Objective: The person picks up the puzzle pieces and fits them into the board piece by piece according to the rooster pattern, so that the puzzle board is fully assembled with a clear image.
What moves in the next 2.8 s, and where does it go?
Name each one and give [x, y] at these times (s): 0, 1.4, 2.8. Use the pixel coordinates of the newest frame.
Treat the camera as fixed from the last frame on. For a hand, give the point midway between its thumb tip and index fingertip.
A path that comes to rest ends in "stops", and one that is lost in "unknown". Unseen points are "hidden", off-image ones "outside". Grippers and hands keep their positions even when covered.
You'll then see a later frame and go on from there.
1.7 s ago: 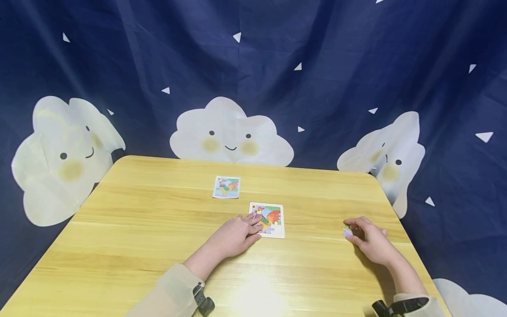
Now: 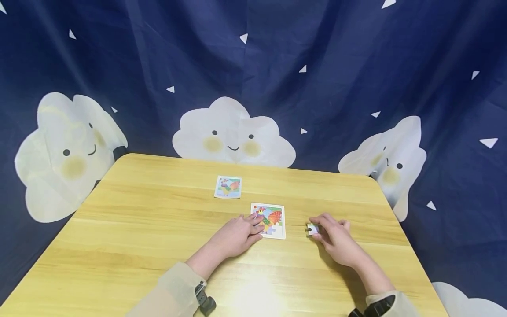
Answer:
small colorful jigsaw puzzle piece: [312, 229] [277, 230] [277, 231]
left hand: [262, 234] [263, 233] [274, 233]
right hand: [310, 230] [275, 230] [275, 228]

